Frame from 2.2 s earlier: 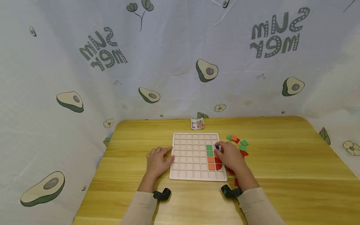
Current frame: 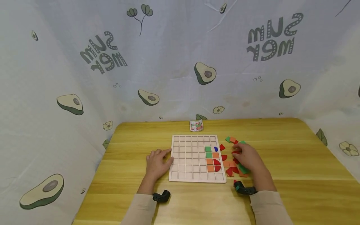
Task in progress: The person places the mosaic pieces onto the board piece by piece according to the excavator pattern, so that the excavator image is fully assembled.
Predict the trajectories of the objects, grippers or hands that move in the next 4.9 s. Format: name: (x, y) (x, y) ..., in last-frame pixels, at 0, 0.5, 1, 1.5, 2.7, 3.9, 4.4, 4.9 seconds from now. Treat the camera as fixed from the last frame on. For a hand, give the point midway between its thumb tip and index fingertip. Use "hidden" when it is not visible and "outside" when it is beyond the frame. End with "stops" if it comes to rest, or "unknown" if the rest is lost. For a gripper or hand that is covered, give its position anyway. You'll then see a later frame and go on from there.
red quarter-circle piece: (236, 152) (234, 154) (232, 153) (228, 150) (207, 144) stops
orange square piece: (233, 140) (233, 140) (233, 140) (233, 140) (233, 140) (230, 140) (206, 144) (201, 144)
right hand: (241, 153) (240, 155) (238, 157) (233, 155) (215, 145) (237, 143) (213, 146) (209, 144)

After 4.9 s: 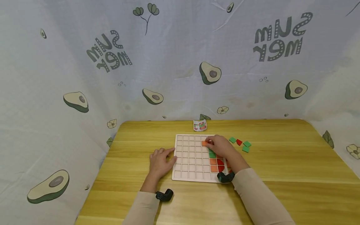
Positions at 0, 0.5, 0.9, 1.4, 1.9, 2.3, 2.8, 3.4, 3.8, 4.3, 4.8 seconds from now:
red quarter-circle piece: (226, 148) (226, 148) (226, 148) (227, 148) (208, 152) (205, 149) stops
green square piece: (232, 140) (232, 140) (232, 140) (232, 140) (232, 140) (232, 140) (232, 140) (232, 140) (232, 140) (230, 142) (216, 150)
right hand: (212, 144) (228, 142) (233, 149) (234, 151) (216, 153) (212, 151) (211, 152) (233, 142) (242, 143) (238, 144) (224, 152)

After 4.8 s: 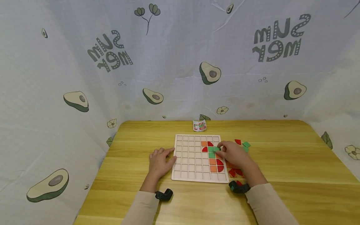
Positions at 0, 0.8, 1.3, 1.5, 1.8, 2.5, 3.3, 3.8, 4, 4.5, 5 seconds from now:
green square piece: (216, 149) (205, 155) stops
orange square piece: (236, 165) (236, 165) (236, 165) (236, 165) (236, 165) (236, 162) (233, 159) (229, 159) (229, 159) (220, 160) (207, 162)
right hand: (224, 152) (211, 157) (230, 152) (236, 157) (240, 167) (242, 165) (239, 162) (236, 163) (235, 163) (226, 163) (214, 165)

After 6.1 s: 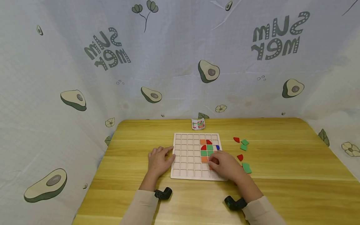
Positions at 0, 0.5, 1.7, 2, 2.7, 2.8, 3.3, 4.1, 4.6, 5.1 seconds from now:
orange square piece: (228, 162) (228, 162) (228, 162) (228, 162) (228, 162) (228, 162) (228, 162) (228, 162) (206, 165) (205, 167)
green square piece: (247, 170) (247, 170) hidden hidden (244, 173) (242, 174) (239, 175) stops
right hand: (216, 165) (217, 166) (245, 167) (241, 166) (255, 169) (254, 171) (251, 172) (237, 167) (215, 168) (215, 168)

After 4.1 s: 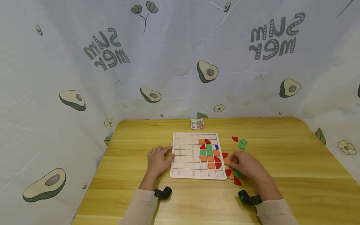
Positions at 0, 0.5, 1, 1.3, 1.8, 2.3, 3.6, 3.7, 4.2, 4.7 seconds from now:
orange square piece: (227, 161) (205, 164) stops
red quarter-circle piece: (235, 139) (235, 139) (235, 139) (235, 139) (235, 139) (234, 140) (196, 140) stops
right hand: (236, 166) (214, 167) (214, 167) (231, 159) (248, 151) (244, 143) (204, 141) (203, 141) (204, 142) (229, 139)

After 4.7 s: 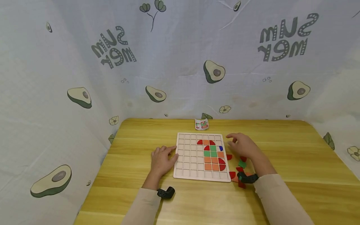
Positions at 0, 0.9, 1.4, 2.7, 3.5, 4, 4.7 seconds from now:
green square piece: (248, 144) (246, 144) (225, 145) (200, 147) stops
green square piece: (246, 149) (246, 149) (246, 149) (246, 149) (246, 149) (242, 149) (226, 146)
right hand: (234, 141) (255, 146) (233, 148) (210, 149) (247, 150) (251, 151) (234, 150)

